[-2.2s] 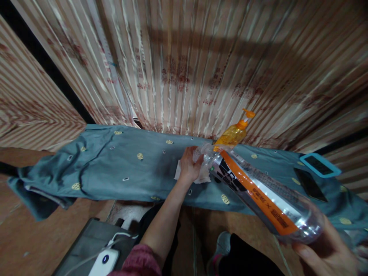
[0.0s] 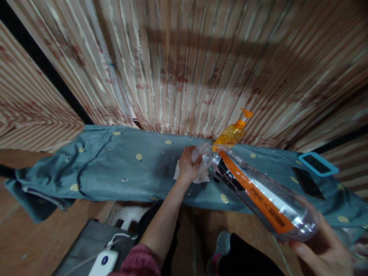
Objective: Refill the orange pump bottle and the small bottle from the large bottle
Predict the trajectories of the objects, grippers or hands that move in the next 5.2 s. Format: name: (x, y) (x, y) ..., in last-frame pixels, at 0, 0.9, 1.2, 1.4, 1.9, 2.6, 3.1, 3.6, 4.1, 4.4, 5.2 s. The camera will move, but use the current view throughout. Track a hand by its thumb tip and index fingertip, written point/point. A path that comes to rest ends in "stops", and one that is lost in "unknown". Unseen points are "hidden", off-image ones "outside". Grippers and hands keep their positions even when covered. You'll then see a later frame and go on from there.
right hand: (283, 232)/(288, 198) (280, 231)/(289, 198) (282, 232)/(290, 198) (282, 232)/(288, 198) (280, 233)/(289, 199) (280, 233)/(293, 198) (266, 230)/(279, 187) (277, 231)/(292, 201) (281, 229)/(294, 199) (281, 229)/(295, 198) (283, 230)/(299, 199)

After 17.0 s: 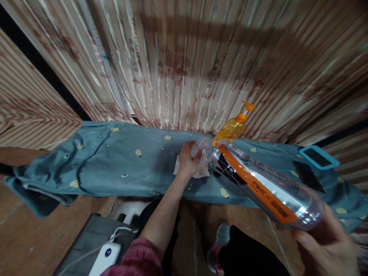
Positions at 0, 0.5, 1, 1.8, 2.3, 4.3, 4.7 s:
large clear bottle with orange label: (265, 188) (265, 188) (264, 188) (264, 187) (262, 186) (259, 183) (261, 181)

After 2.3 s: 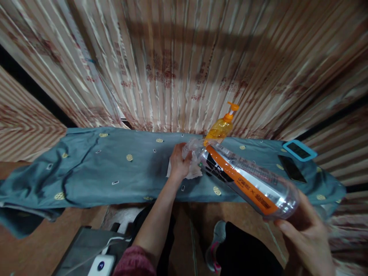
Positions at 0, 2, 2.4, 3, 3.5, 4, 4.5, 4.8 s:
large clear bottle with orange label: (248, 182) (246, 179) (248, 177) (250, 173) stops

